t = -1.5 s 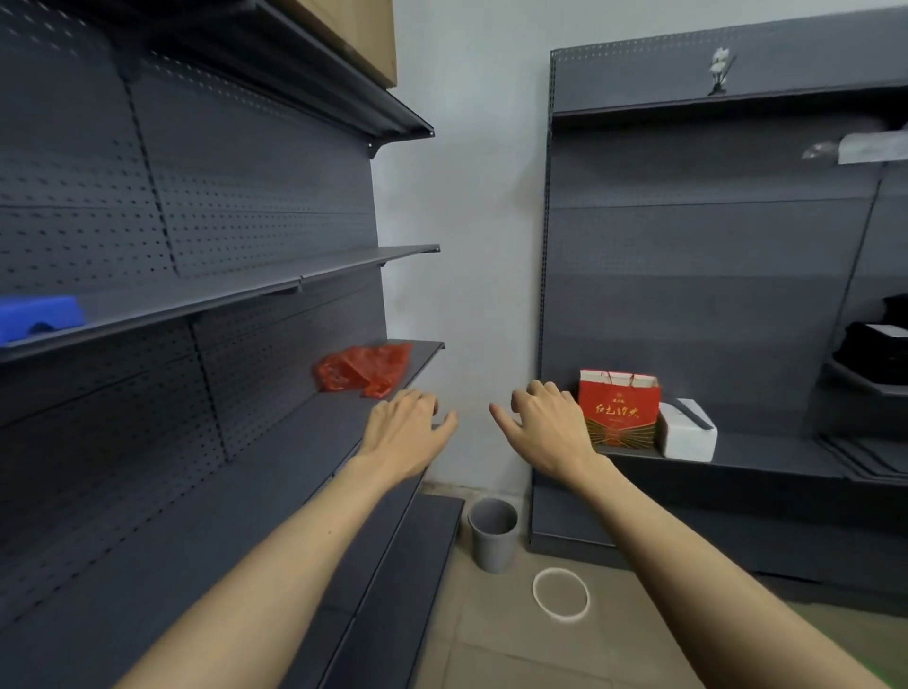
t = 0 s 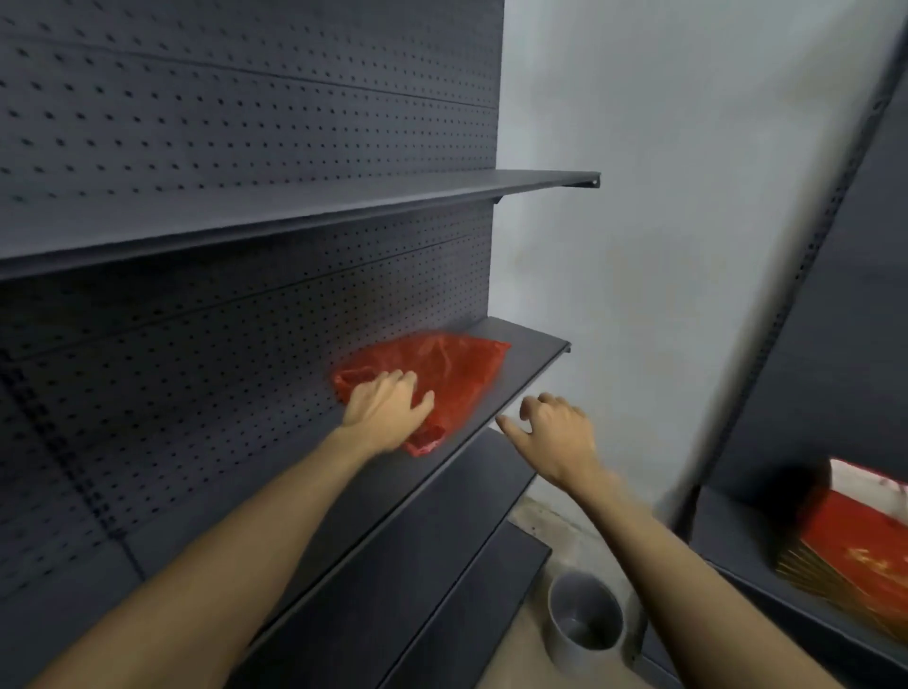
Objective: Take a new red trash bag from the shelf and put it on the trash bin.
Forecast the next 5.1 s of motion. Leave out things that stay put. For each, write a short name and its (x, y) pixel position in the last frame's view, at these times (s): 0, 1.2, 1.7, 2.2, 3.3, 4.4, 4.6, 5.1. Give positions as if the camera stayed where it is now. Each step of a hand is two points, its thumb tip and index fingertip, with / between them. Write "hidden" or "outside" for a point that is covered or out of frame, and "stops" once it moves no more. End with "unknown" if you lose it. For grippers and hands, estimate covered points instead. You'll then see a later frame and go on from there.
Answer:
red plastic trash bag: (430, 381) (486, 383) (609, 430) (626, 518) (585, 604) (574, 636) (577, 635) (581, 622)
left hand: (430, 391)/(410, 393) (445, 373)/(436, 373) (565, 412)/(552, 404) (588, 472)/(595, 475) (560, 564)/(566, 565) (569, 580)/(571, 581) (573, 581)/(571, 582) (571, 575)/(571, 569)
right hand: (500, 415)/(527, 421) (512, 389)/(525, 398) (670, 459)/(662, 457) (693, 523)/(682, 520) (625, 599)/(618, 598) (599, 611)/(596, 608) (596, 605)/(591, 603) (592, 597)/(593, 591)

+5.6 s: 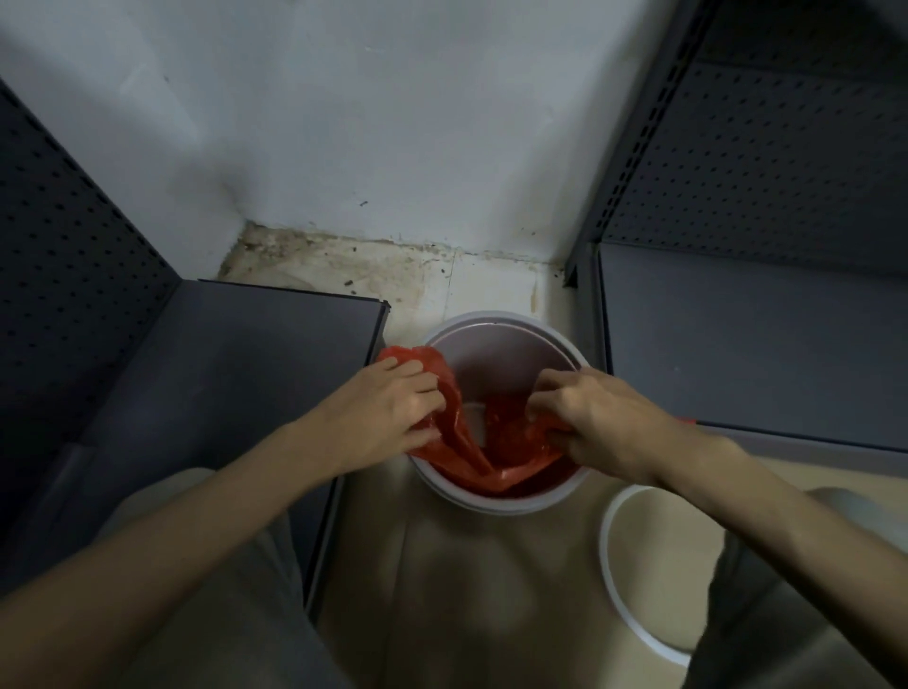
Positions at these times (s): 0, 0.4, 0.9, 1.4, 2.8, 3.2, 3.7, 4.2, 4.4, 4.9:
red plastic trash bag: (494, 440) (504, 438) (504, 428) (498, 424) (495, 399) stops
left hand: (443, 438)/(444, 413) (438, 465)/(452, 344) (450, 486)/(432, 341) (443, 466)/(418, 345) (434, 323)/(431, 327) (431, 317)/(426, 318) (431, 293)/(429, 312) (431, 298)/(426, 308) (421, 298)/(422, 314) (455, 376)/(426, 313)
right hand: (545, 435)/(526, 424) (562, 421)/(553, 420) (571, 494)/(587, 375) (575, 458)/(597, 378) (549, 335)/(554, 328) (546, 324)/(554, 325) (562, 309)/(557, 327) (555, 309)/(551, 328) (571, 310)/(563, 339) (541, 390)/(574, 341)

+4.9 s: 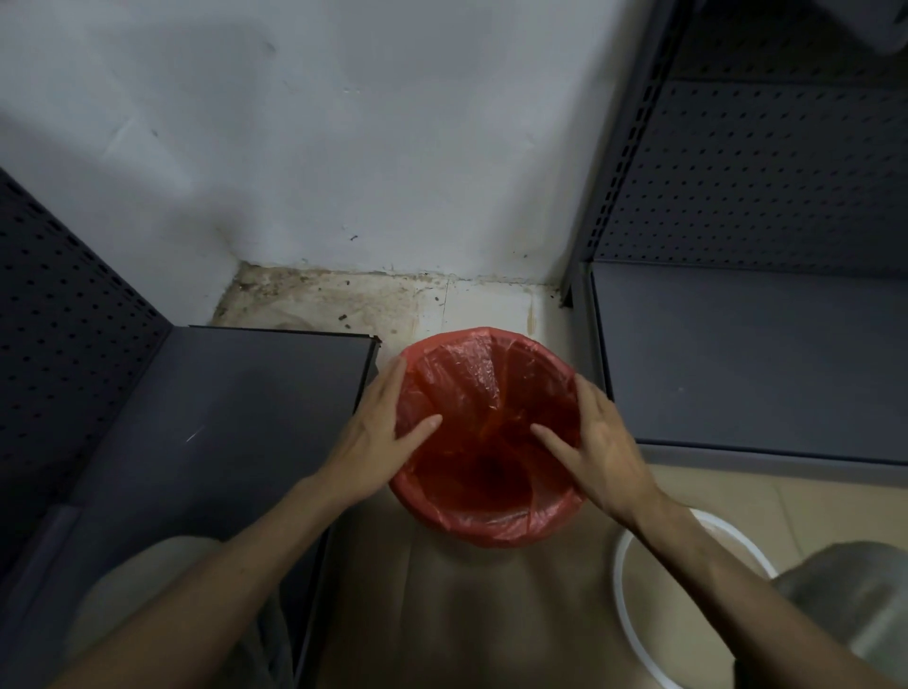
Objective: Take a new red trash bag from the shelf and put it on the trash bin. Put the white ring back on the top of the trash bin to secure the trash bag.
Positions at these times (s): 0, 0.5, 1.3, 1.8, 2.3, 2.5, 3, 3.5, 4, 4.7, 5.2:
white plastic ring: (701, 604) (701, 604) (701, 604) (706, 609) (808, 612) (799, 528) (562, 384) (481, 404) (479, 413) stops
left hand: (443, 415)/(410, 350) (441, 382)/(419, 338) (670, 537)/(649, 509) (640, 531)/(636, 516) (701, 525)/(700, 518) (681, 456)/(675, 445) (461, 346)/(455, 345) (388, 371)/(384, 366) (395, 378)/(409, 343) (390, 351)/(433, 305) (397, 387)/(397, 355)
right hand: (534, 426)/(566, 370) (537, 401)/(565, 370) (771, 595)/(799, 617) (796, 667)/(813, 683) outside outside (672, 358)/(686, 373) (565, 361)/(562, 334) (559, 375)/(550, 343) (521, 352)/(504, 310) (561, 377)/(575, 371)

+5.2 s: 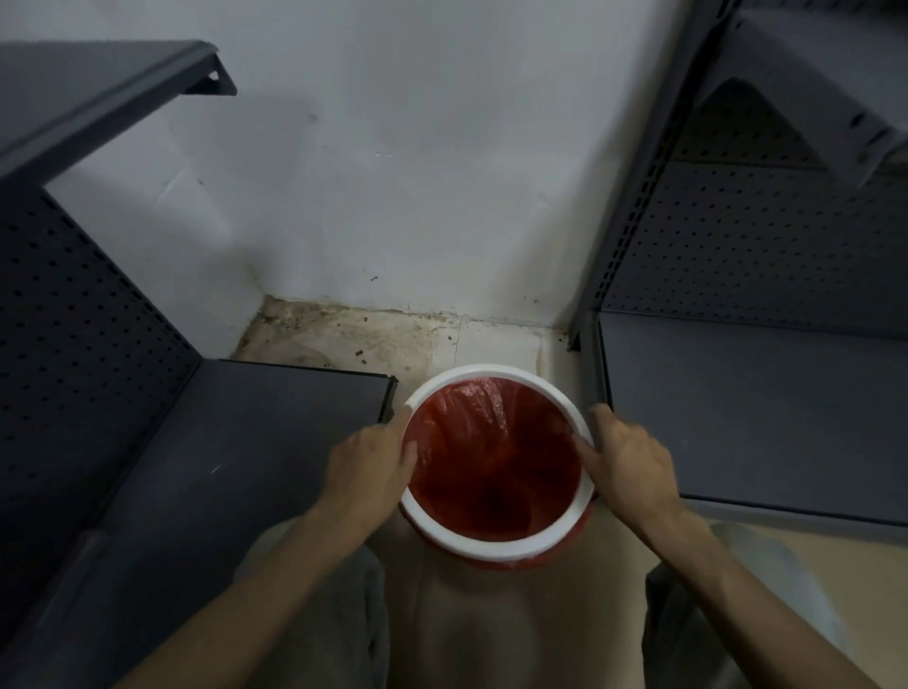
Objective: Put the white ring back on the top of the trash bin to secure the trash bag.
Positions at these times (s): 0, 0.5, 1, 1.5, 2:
left hand: (417, 433)/(417, 403) (411, 476)/(398, 426) (462, 547)/(416, 436) (431, 464)/(418, 397) (419, 434)/(420, 387)
right hand: (570, 429)/(583, 423) (571, 467)/(570, 438) (537, 547)/(571, 438) (555, 459)/(568, 414) (569, 451)/(566, 405)

